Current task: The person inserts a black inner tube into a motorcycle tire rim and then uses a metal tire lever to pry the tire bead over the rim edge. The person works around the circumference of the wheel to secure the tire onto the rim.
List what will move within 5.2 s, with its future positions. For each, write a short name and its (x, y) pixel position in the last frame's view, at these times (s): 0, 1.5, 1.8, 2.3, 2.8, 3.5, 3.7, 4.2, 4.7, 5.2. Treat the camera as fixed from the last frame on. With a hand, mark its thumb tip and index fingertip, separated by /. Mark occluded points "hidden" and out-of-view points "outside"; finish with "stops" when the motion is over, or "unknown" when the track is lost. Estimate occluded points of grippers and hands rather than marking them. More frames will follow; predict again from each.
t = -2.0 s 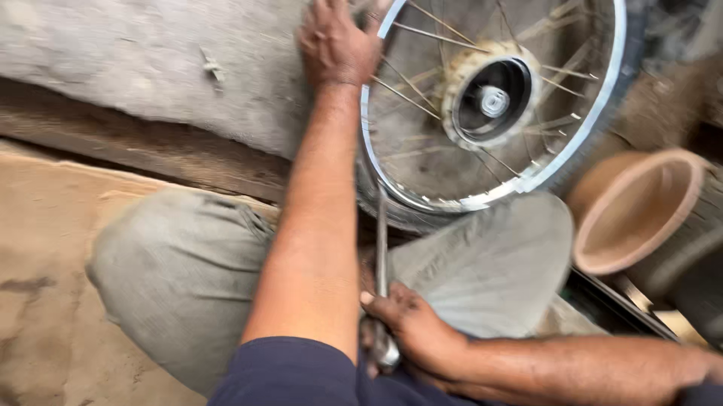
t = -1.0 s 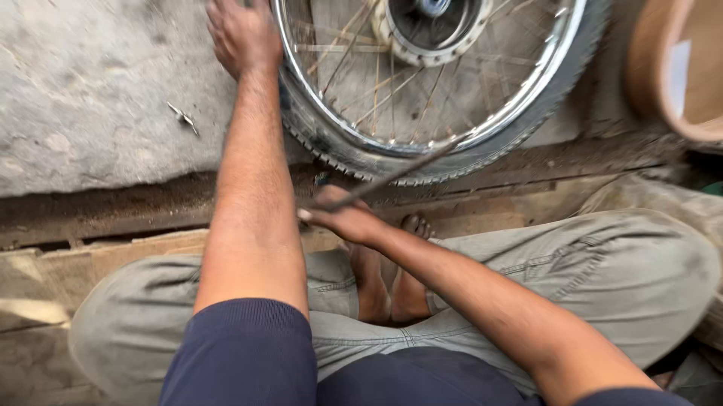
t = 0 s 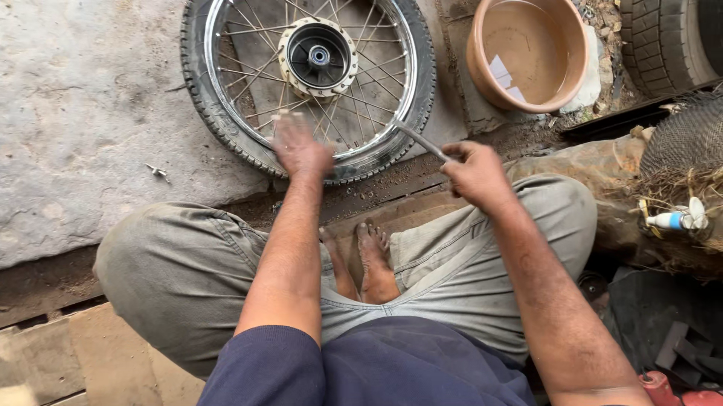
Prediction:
spoked motorcycle wheel with black tire: (316, 58) (334, 42) (332, 39) (332, 42) (330, 38) (344, 42) (341, 38) (329, 35) (346, 52) (347, 42)
metal tire lever: (441, 156) (591, 29) (575, 88) (600, 35) (530, 70) (444, 113) (475, 81) (413, 113) (436, 128) (449, 112)
left hand: (333, 140)/(295, 106) (374, 161)/(317, 122) (371, 155)/(312, 120) (376, 154)/(316, 121) (347, 172)/(318, 114) (350, 179)/(317, 115) (344, 156)/(310, 106) (328, 145)/(250, 125) (295, 138)/(271, 166) (294, 127)/(283, 142)
right hand: (442, 165)/(440, 150) (615, 31)/(561, 75) (549, 72)/(508, 109) (549, 80)/(509, 116) (579, 87)/(534, 116) (496, 91)/(460, 112) (581, 60)/(520, 79) (428, 88)/(426, 114) (408, 88)/(414, 100) (425, 68)/(428, 80)

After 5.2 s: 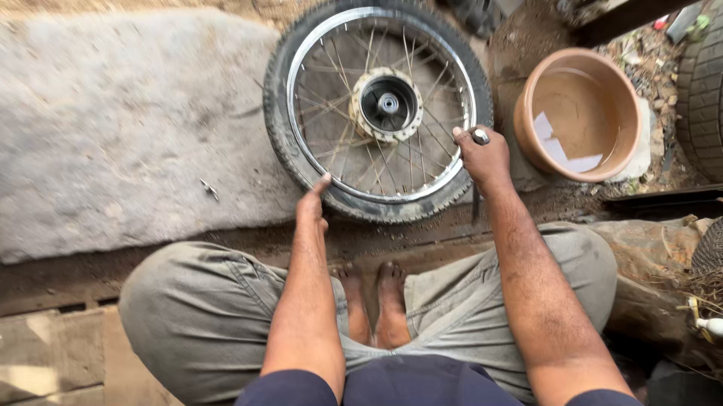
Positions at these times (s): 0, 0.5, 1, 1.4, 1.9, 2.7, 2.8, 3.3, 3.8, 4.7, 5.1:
spoked motorcycle wheel with black tire: (385, 106) (359, 77) (470, 86) (502, 102) (504, 108) (488, 82) (486, 74) (426, 39) (424, 69) (437, 25) (443, 15)
metal tire lever: (477, 175) (511, 160) (511, 160) (515, 154) (496, 158) (505, 127) (500, 125) (442, 109) (457, 115) (492, 150) outside
left hand: (330, 176)/(320, 187) (288, 10)/(231, 4) (487, 13)/outside (511, 114)/outside (454, 149)/(441, 32) (451, 106)/(429, 31) (432, 101)/(410, 22) (370, 137)/(305, 92) (423, 159)/(356, 111) outside outside
right hand: (455, 133)/(458, 143) (514, 96)/(509, 109) (512, 110)/(505, 121) (544, 91)/(522, 76) (544, 90)/(511, 93) (581, 28)/(538, 81) (560, 12)/(526, 60) outside (436, 14)/(405, 15) (488, 81)/(473, 87) outside

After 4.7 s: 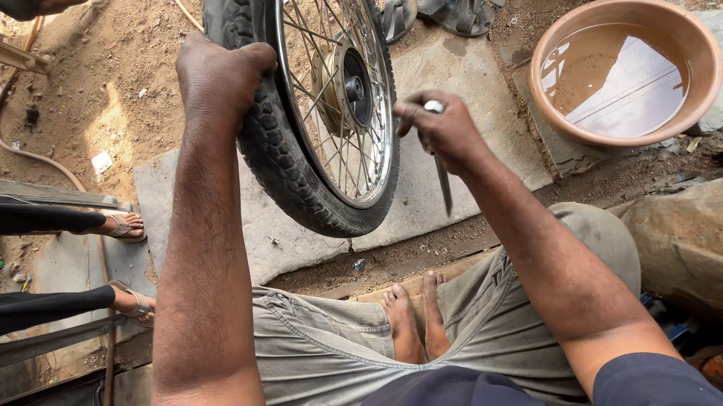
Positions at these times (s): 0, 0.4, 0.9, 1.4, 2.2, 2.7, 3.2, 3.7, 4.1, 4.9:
spoked motorcycle wheel with black tire: (328, 90) (329, 82) (329, 102) (326, 102) (322, 102) (325, 104) (325, 97) (320, 106) (323, 113) (359, 123)
metal tire lever: (439, 160) (547, 40) (488, 44) (396, 90) (401, 125) (397, 152) (349, 159) (391, 172) (435, 127) (421, 115)
left hand: (266, 65)/(227, 54) (265, 65)/(226, 50) (273, 105)/(229, 99) (274, 115)/(241, 114) (264, 116)/(233, 112) (275, 113)/(243, 116) (272, 115)/(242, 120) (262, 126)/(232, 129) (272, 132)/(236, 130) (304, 162)/(241, 111)
right hand: (403, 107)/(401, 114) outside outside (445, 39)/(464, 10) (445, 77)/(426, 120) (415, 127)/(394, 164) (351, 150)/(337, 168) (406, 156)/(390, 185) (452, 77)/(430, 124) (397, 75)/(387, 100)

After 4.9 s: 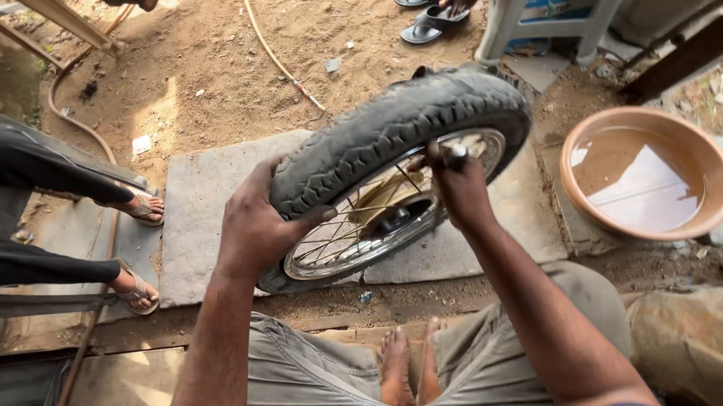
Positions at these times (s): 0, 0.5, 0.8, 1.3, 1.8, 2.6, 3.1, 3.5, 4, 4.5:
spoked motorcycle wheel with black tire: (390, 186) (390, 193) (392, 194) (367, 204) (342, 225) (342, 243) (335, 243) (342, 239) (335, 234) (320, 236)
metal tire lever: (447, 186) (437, 211) (437, 210) (453, 214) (435, 230) (402, 253) (402, 253) (398, 255) (407, 247) (553, 217)
left hand: (334, 218)/(284, 160) (362, 225)/(308, 211) (354, 221)/(309, 195) (318, 203)/(295, 179) (239, 276)/(203, 196) (304, 266)/(247, 234) (340, 273)/(276, 198) (333, 257)/(279, 224) (326, 235)/(271, 221) (323, 232)/(270, 211)
right hand: (431, 147)/(417, 166) (437, 163)/(441, 172) (442, 156)/(441, 171) (454, 153)/(447, 159) (438, 183)/(424, 176) (415, 204)/(397, 207) (407, 217)/(390, 222) (394, 222)/(396, 242) (388, 227)/(390, 246) (683, 211)/(649, 212)

